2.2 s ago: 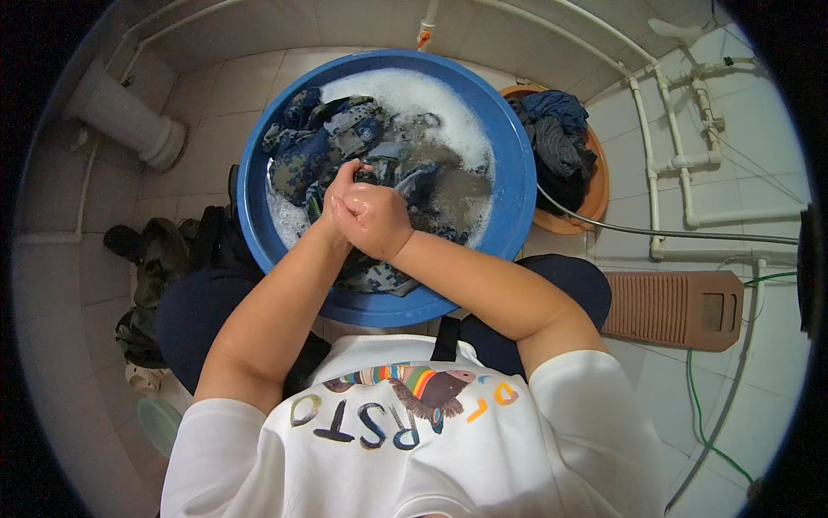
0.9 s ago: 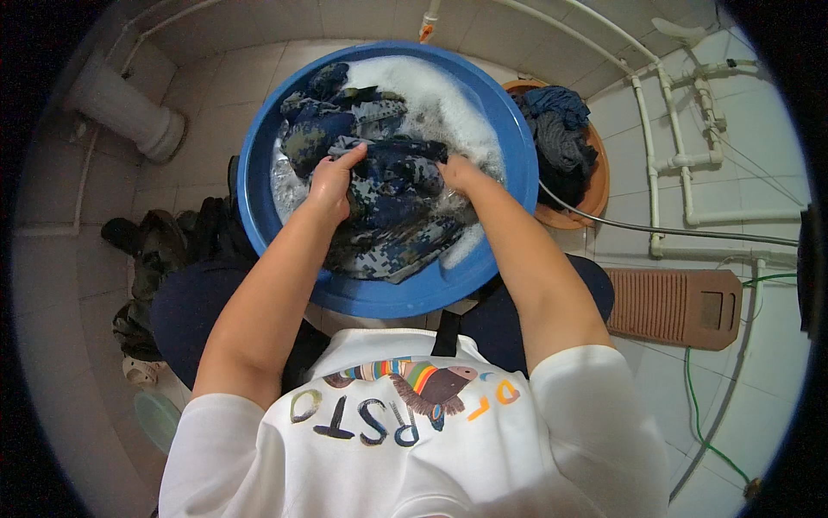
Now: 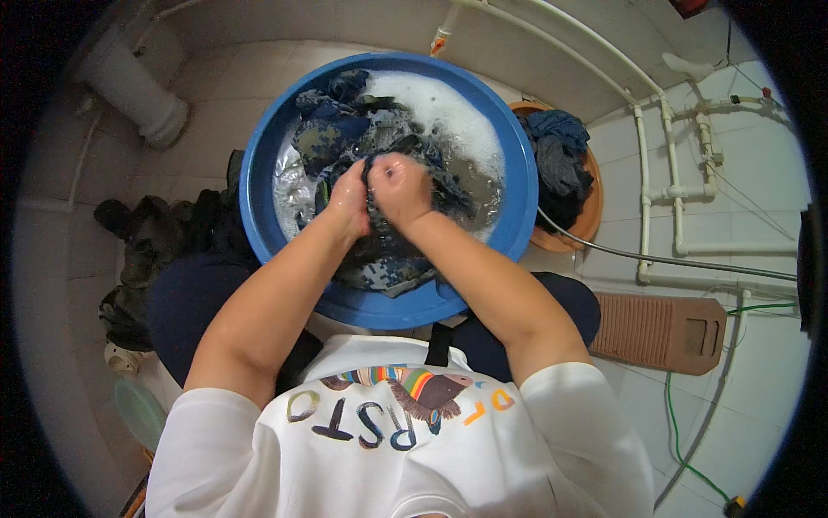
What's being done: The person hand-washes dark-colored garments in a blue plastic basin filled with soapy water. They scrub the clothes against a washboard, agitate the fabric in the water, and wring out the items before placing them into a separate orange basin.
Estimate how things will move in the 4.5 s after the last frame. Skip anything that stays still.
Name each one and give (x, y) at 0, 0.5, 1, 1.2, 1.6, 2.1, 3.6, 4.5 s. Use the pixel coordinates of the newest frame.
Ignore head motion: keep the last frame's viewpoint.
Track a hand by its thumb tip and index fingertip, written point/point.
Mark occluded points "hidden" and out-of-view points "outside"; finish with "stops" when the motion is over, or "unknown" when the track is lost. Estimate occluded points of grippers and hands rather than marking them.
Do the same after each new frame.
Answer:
blue camouflage garment: (375, 162) (379, 168) (392, 198) (389, 180) (380, 195) (415, 187) (400, 187) (423, 150)
left hand: (369, 160)/(384, 168) (367, 152)/(386, 164) (406, 207)/(394, 149) (404, 241)/(394, 208) (386, 171)/(386, 163) (381, 235)/(363, 182) (284, 141)/(284, 127) (351, 48)/outside
right hand: (371, 166)/(379, 174) (345, 215)/(355, 217) (397, 174)/(414, 183) (411, 133)/(418, 134) (430, 161)/(448, 151) (515, 138)/(497, 141) (462, 154)/(485, 106) (564, 101)/(551, 90)

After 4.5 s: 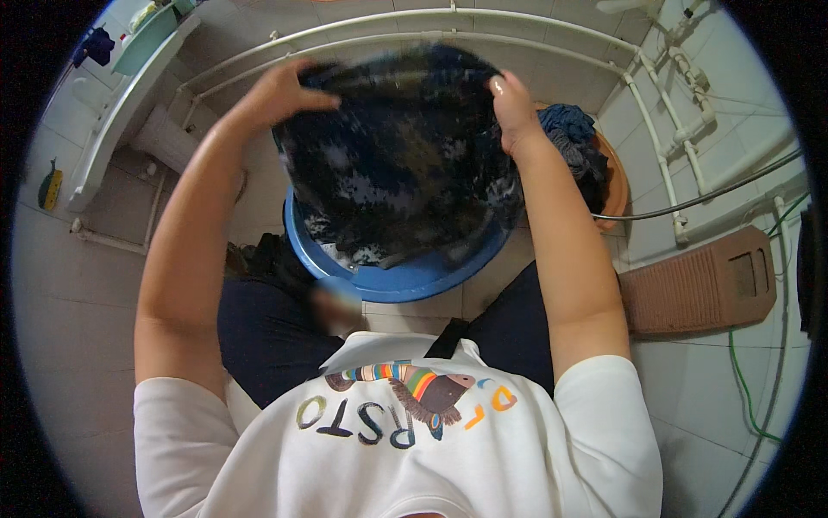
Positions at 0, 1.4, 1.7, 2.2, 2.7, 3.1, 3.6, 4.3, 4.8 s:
blue camouflage garment: (395, 155) (408, 223) (387, 196) (398, 206) (399, 194) (405, 207) (404, 206) (401, 192) (414, 218)
left hand: (323, 101)/(320, 67) (383, 175)/(370, 169) (349, 148)/(366, 150) (387, 173)/(394, 174) (375, 185)/(386, 180) (397, 172)/(374, 148) (364, 159)/(377, 160) (381, 177)/(396, 174) (403, 188)/(390, 167)
right hand: (488, 79)/(484, 77) (426, 173)/(436, 172) (378, 185)/(386, 175) (391, 163)/(402, 174) (362, 185)/(372, 188) (421, 174)/(440, 165) (401, 171)/(401, 163) (357, 194)/(368, 198) (432, 173)/(450, 171)

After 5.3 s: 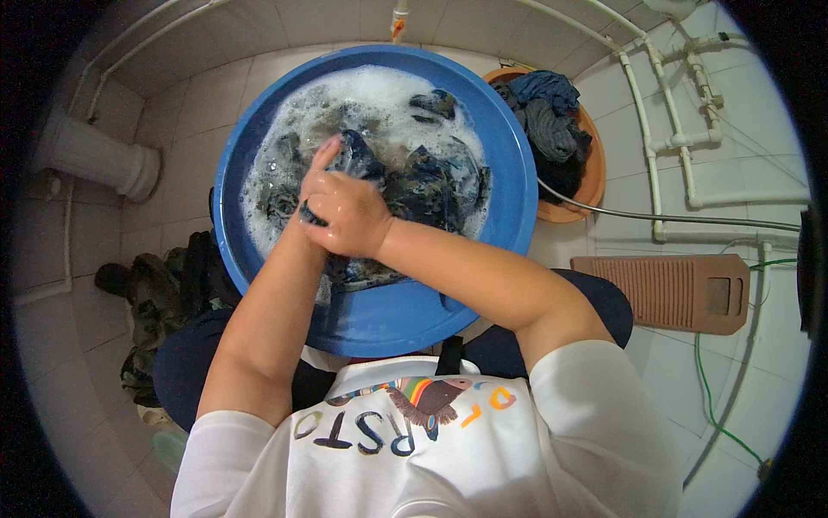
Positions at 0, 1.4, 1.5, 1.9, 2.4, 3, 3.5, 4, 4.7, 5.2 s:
blue camouflage garment: (388, 194) (377, 185) (386, 183) (394, 182) (368, 192) (380, 212) (374, 204) (377, 201) (376, 214) (367, 198)
left hand: (329, 146)/(339, 141) (338, 202)/(320, 156) (334, 190)/(328, 165) (315, 163)/(308, 151) (321, 137)/(283, 125) (364, 184)/(348, 184) (329, 154)/(330, 152) (320, 157)/(330, 150) (340, 166)/(356, 166) (304, 128)/(265, 127)
right hand: (304, 221)/(319, 211) (439, 147)/(439, 140) (463, 112)/(460, 117) (502, 79)/(483, 95) (386, 185)/(381, 134) (388, 170)/(388, 150) (392, 156)/(394, 138) (317, 244)/(313, 218) (358, 158)/(364, 159) (393, 107)/(398, 94)

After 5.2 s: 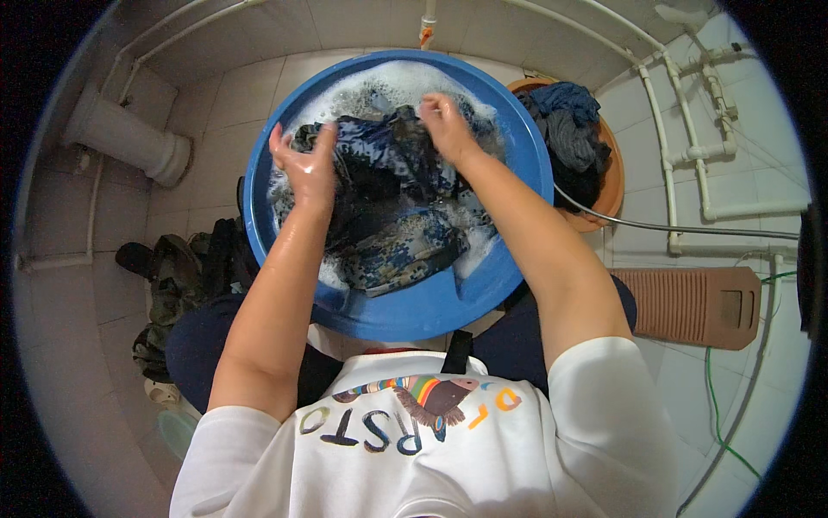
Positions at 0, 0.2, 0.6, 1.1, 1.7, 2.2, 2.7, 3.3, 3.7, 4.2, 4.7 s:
blue camouflage garment: (388, 194) (388, 208) (396, 232) (390, 200) (388, 196) (392, 196) (388, 192) (389, 183) (383, 180) (394, 184) (386, 173)
left hand: (331, 125)/(293, 123) (374, 177)/(360, 144) (357, 186)/(341, 180) (335, 139)/(352, 132) (358, 156)/(376, 158) (358, 123)/(351, 128) (368, 199)/(365, 189) (345, 192)/(344, 187) (315, 156)/(304, 157) (267, 121)/(271, 125) (387, 234)/(394, 208)
right hand: (415, 109)/(419, 98) (396, 172)/(403, 135) (412, 158)/(414, 153) (352, 189)/(361, 174) (344, 191)/(360, 187) (406, 118)/(427, 119) (411, 189)/(417, 168) (435, 172)/(433, 164) (441, 134)/(444, 130) (470, 92)/(468, 94) (429, 170)/(428, 154)

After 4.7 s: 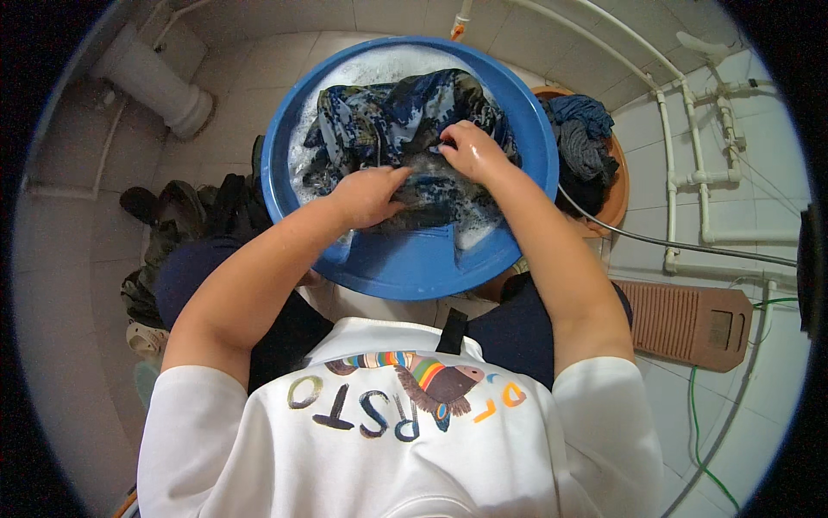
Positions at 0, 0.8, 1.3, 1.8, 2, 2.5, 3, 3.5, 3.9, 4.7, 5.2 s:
blue camouflage garment: (404, 142) (405, 154) (394, 148) (418, 150) (417, 146) (406, 138) (411, 160) (413, 199) (404, 151) (415, 151) (414, 159)
left hand: (395, 198)/(405, 175) (387, 148)/(372, 138) (336, 88)/(349, 94) (387, 154)/(375, 126) (379, 128)/(374, 123) (334, 76)/(357, 82) (402, 142)/(406, 111) (379, 152)/(364, 150) (386, 111)/(384, 89) (393, 136)/(406, 142) (411, 118)/(424, 131)
right hand: (444, 147)/(445, 133) (428, 92)/(422, 94) (456, 131)/(463, 117) (473, 78)/(464, 94) (512, 55)/(495, 64) (506, 65)/(498, 58) (424, 131)/(436, 106) (441, 130)/(448, 118) (410, 118)/(418, 109) (381, 149)/(385, 147) (424, 95)/(431, 107)

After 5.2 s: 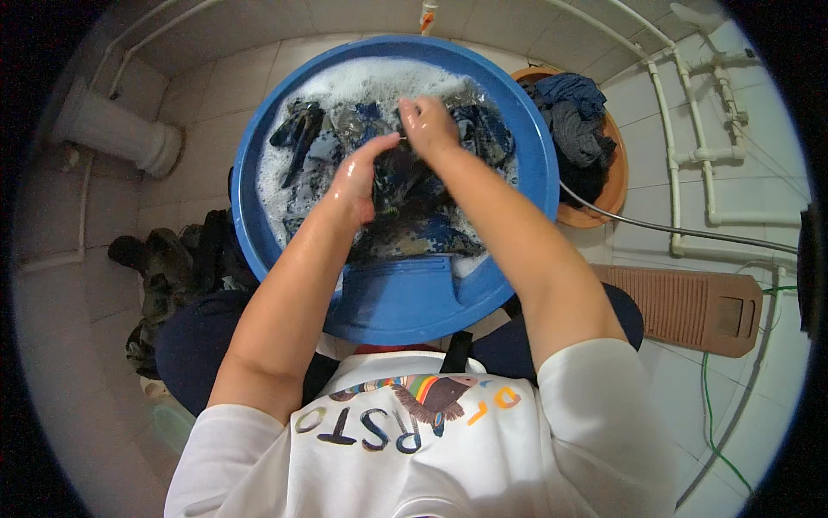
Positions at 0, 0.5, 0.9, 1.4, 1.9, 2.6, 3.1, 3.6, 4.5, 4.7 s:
blue camouflage garment: (395, 179) (385, 179) (395, 166) (401, 169) (392, 181) (394, 172) (384, 161) (391, 179) (378, 186) (379, 183)
left hand: (384, 136)/(402, 146) (344, 148)/(342, 134) (359, 136)/(374, 134) (362, 150)/(376, 159) (353, 158)/(354, 138) (371, 154)/(355, 156) (342, 126)/(351, 124) (354, 138)/(334, 139) (278, 124)/(282, 114) (281, 124)/(289, 115)
right hand: (396, 105)/(406, 115) (421, 126)/(425, 127) (343, 176)/(357, 178) (364, 143)/(373, 158) (413, 153)/(427, 143) (414, 170)/(419, 151) (376, 182)/(381, 168) (437, 169)/(446, 139) (478, 133)/(490, 120) (462, 216)/(493, 184)

